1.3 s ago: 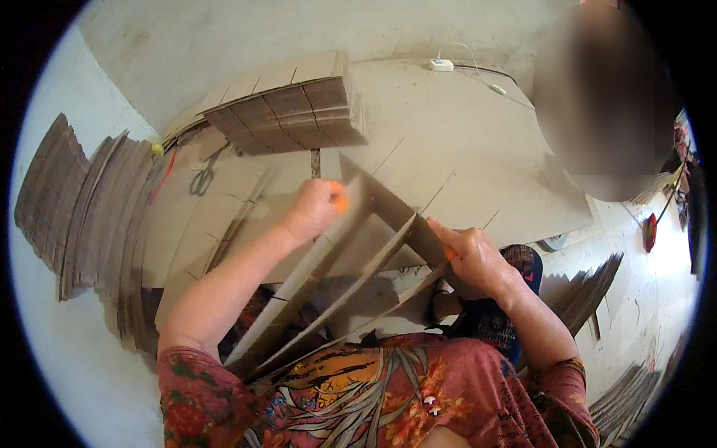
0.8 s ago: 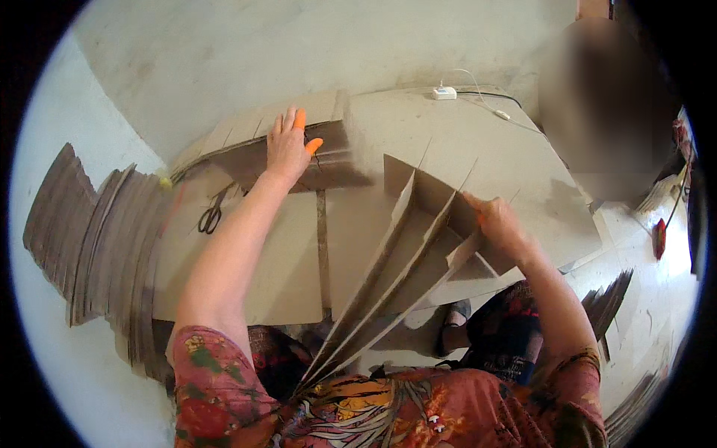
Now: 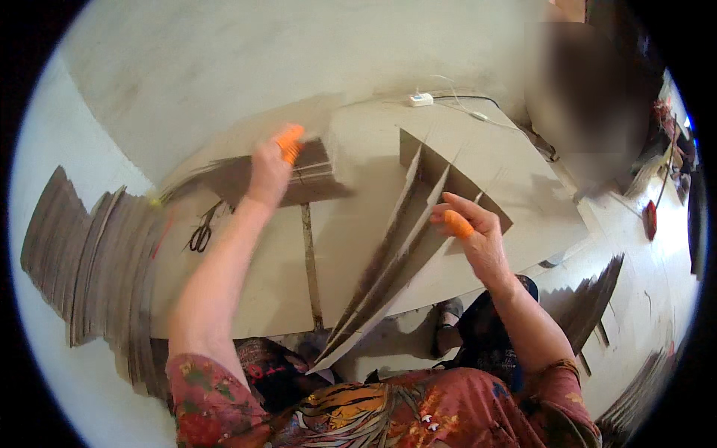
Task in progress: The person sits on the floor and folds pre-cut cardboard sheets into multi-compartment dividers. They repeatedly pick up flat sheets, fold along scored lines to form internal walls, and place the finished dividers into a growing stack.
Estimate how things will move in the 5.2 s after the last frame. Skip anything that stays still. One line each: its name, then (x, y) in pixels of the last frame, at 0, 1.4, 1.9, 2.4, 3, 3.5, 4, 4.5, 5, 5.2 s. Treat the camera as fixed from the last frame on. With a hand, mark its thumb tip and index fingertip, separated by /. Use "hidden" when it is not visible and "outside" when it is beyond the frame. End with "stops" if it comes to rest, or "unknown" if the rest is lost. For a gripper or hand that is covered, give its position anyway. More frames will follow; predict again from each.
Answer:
cardboard grid divider: (417, 224) (435, 249) (441, 252) (438, 253) (404, 241) (402, 224) (402, 224) (402, 224) (398, 228) (397, 232)
short slotted cardboard strip: (274, 129) (442, 215) (445, 232) (445, 236) (415, 230) (412, 201) hidden hidden hidden hidden
short slotted cardboard strip: hidden (280, 144) (280, 144) (280, 144) (272, 142) (273, 134) (381, 175) (381, 236) (380, 237) (380, 245)
left hand: (298, 149)/(302, 133) (374, 264)/(371, 246) (410, 256)/(395, 254) (378, 228)/(364, 223) (313, 170)/(299, 157) (287, 139)/(288, 135) (359, 237)/(347, 197) (305, 192)/(304, 187) (348, 262)/(338, 253) (354, 273)/(345, 268)
right hand: (448, 212)/(441, 196) (502, 266)/(501, 261) (498, 284)/(497, 281) (505, 292)/(501, 262) (485, 267)/(467, 241) (458, 229)/(459, 209) (462, 219)/(457, 208) (455, 272)/(452, 267) (450, 279)/(448, 276) (452, 284)/(449, 279)

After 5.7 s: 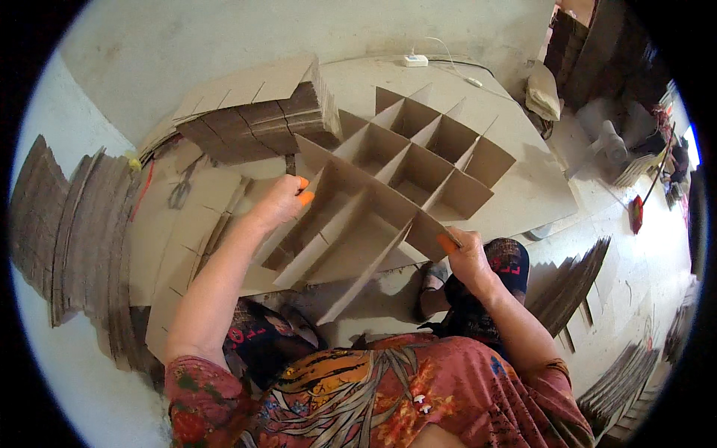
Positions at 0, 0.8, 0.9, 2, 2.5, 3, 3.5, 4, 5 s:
cardboard grid divider: (392, 185) (445, 132) (445, 132) (445, 132) (388, 183) (395, 179) (494, 216) (654, 270) (560, 355)
short slotted cardboard strip: (247, 90) (373, 142) (371, 147) (350, 195) (332, 211) hidden hidden hidden hidden
left hand: (314, 196)/(307, 193) (363, 202)/(371, 182) (362, 211)/(369, 189) (270, 169)/(267, 162) (290, 206)/(285, 196) (304, 227)/(306, 209) (383, 283)/(383, 258) (368, 311)/(371, 302) (389, 323)/(393, 314)
right hand: (443, 238)/(442, 237) (438, 191)/(423, 178) (439, 193)/(426, 179) (417, 250)/(420, 232) (429, 251)/(405, 215) (424, 213)/(443, 189) (486, 254)/(486, 219) (593, 325)/(613, 312) (552, 368)/(556, 367)

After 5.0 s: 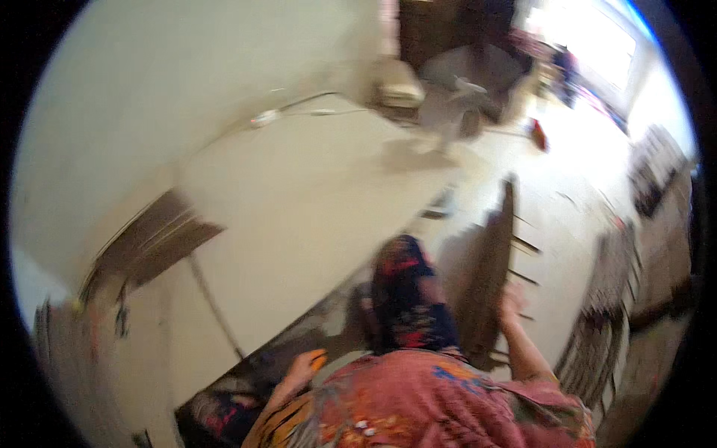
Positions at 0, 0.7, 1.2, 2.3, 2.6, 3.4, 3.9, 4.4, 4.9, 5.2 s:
cardboard grid divider: (499, 274) (433, 234) stops
cardboard grid divider: hidden hidden hidden hidden hidden (241, 317) (224, 320) (211, 333) (231, 337) (224, 328)
short slotted cardboard strip: hidden (93, 239) (88, 237) (188, 317) (136, 310) (197, 315) (175, 320) (137, 320) (187, 320) (187, 308)
long slotted cardboard strip: hidden hidden hidden (152, 409) (184, 404) (253, 374) (248, 383) (238, 392) (264, 378) (267, 375)
long slotted cardboard strip: hidden hidden hidden hidden hidden (151, 402) (153, 397) (185, 407) (211, 388) (191, 390)
left hand: (322, 360)/(321, 351) (127, 233)/(109, 218) (119, 218)/(118, 212) (144, 369)/(146, 376) (176, 346)/(175, 349) (253, 331)/(247, 338) (155, 363)/(146, 362) (177, 341)/(179, 342) (217, 324)/(220, 328) (164, 351)/(141, 347)
right hand: (503, 287)/(507, 283) (361, 273)/(353, 256) (346, 273)/(342, 264) (289, 304)/(286, 301) (252, 302)/(250, 301) (283, 301)/(281, 296) (230, 302)/(220, 291) (233, 308)/(193, 294) (264, 299)/(228, 291) (255, 292)/(219, 273)

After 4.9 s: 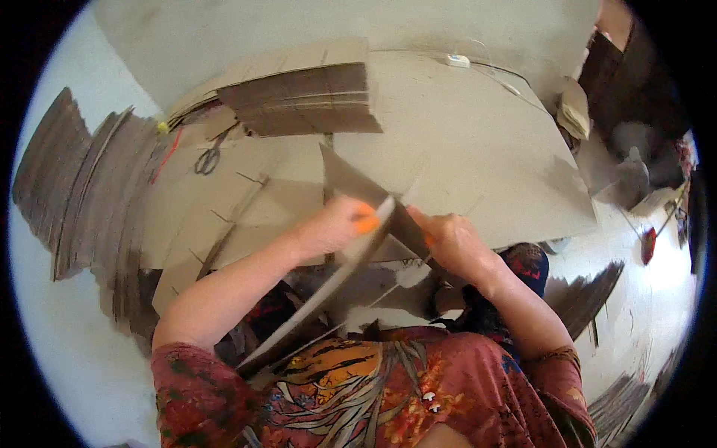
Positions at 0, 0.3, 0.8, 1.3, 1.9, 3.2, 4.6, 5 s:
cardboard grid divider: (375, 241) (375, 228) (379, 232) (365, 237) (408, 209) (446, 170) (438, 187) (453, 179)
short slotted cardboard strip: (370, 199) (377, 188) (370, 191) (374, 179) (439, 173) (483, 136) hidden hidden
long slotted cardboard strip: (336, 280) (327, 273) (326, 278) (353, 271) (395, 238) hidden hidden hidden
long slotted cardboard strip: (207, 241) (211, 233) (212, 240) (296, 268) (352, 228) hidden hidden hidden
short slotted cardboard strip: (291, 62) (291, 62) (291, 62) (291, 62) (291, 62) (292, 62) (471, 162) (469, 151)
left hand: (375, 221)/(371, 225) (274, 200)/(253, 181) (232, 197)/(228, 201) (335, 196)/(332, 199) (347, 146)/(340, 134) (329, 70)/(324, 69) (333, 200)/(333, 187) (437, 218)/(438, 202)
right hand: (440, 235)/(414, 201) (435, 222)/(416, 180) (427, 224)/(409, 191) (437, 224)/(419, 186) (472, 197)/(458, 167) (471, 215)/(465, 202) (516, 215)/(513, 209) (509, 221)/(508, 212)

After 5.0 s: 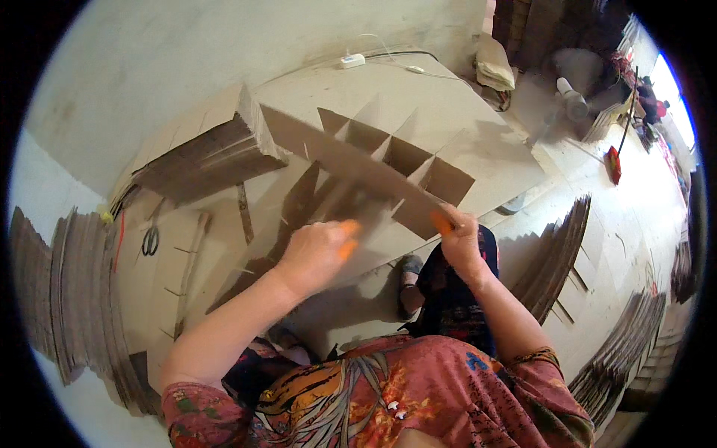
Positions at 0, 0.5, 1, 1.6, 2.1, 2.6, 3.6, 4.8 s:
cardboard grid divider: (358, 196) (377, 194) (374, 205) (372, 216) (335, 193) (307, 221) (307, 221) (335, 198)
short slotted cardboard strip: (356, 168) (370, 177) (377, 185) (377, 197) (346, 178) hidden hidden hidden
short slotted cardboard strip: (188, 129) (188, 129) (188, 129) (188, 129) (189, 128) (290, 155) (311, 208) (309, 202)
left hand: (350, 243)/(348, 226) (366, 228)/(359, 207) (347, 207)/(337, 200) (313, 200)/(302, 201) (227, 134)/(214, 116) (316, 217)/(321, 192) (259, 199)/(247, 193) (284, 232)/(270, 221)
right hand: (434, 217)/(430, 209) (439, 219)/(438, 212) (441, 229)/(440, 225) (450, 243)/(427, 211) (421, 197)/(402, 173) (382, 157)/(367, 166) (394, 232)/(389, 221) (394, 232)/(375, 193)

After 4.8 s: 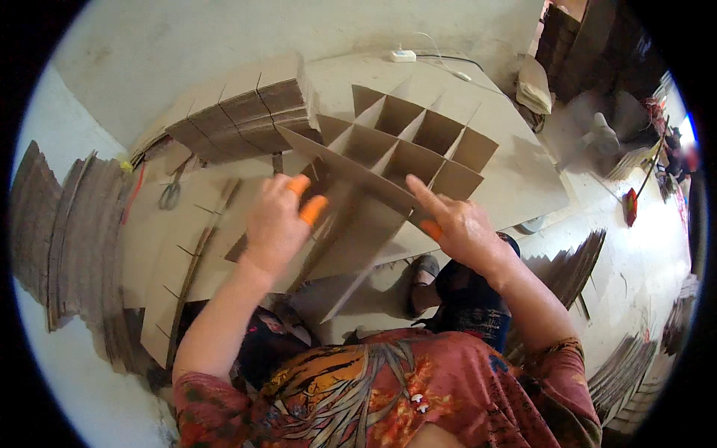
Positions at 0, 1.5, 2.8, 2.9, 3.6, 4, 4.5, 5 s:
cardboard grid divider: (381, 179) (381, 151) (378, 152) (378, 152) (376, 161) (371, 168) (356, 193) (392, 169)
short slotted cardboard strip: (358, 177) (383, 154) hidden hidden hidden hidden hidden hidden
short slotted cardboard strip: (230, 95) (229, 91) (349, 186) (349, 186) (345, 184) (343, 185) (304, 211) (336, 198)
left hand: (322, 205)/(309, 191) (266, 86)/(265, 86) (268, 251)/(267, 239) (269, 250)/(268, 238) (277, 248)/(276, 238) (319, 254)/(309, 238) (290, 275)/(291, 279) (279, 213)/(271, 210)
right hand: (430, 222)/(420, 181) (437, 191)/(421, 163) (433, 228)/(429, 224) (428, 230)/(424, 226) (422, 236)/(420, 230) (427, 230)/(430, 176) (373, 257)/(349, 221) (392, 244)/(371, 207)

